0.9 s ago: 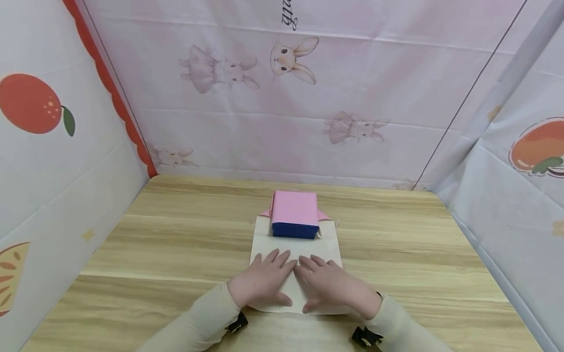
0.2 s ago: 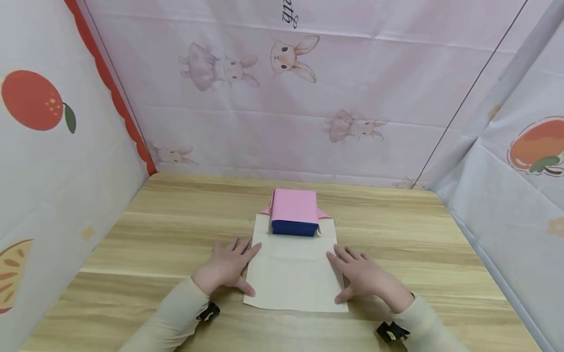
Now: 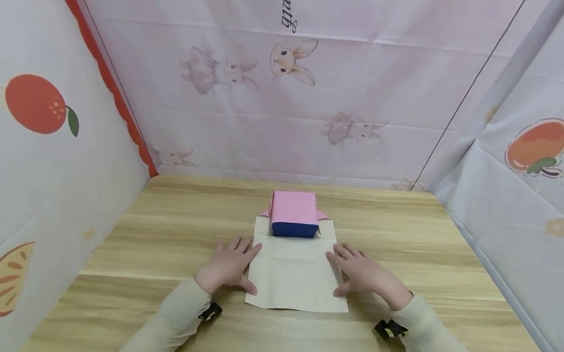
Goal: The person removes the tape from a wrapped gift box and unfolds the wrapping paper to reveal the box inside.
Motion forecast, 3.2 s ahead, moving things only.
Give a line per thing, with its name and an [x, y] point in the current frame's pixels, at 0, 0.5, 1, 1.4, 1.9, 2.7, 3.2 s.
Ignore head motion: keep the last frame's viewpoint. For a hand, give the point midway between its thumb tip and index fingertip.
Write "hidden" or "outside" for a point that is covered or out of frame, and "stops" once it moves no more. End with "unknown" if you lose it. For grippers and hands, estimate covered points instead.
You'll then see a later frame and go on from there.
left hand: [256, 267] [268, 248] unknown
right hand: [326, 271] [313, 251] [313, 248] [315, 234] [316, 192] [309, 190] [316, 198]

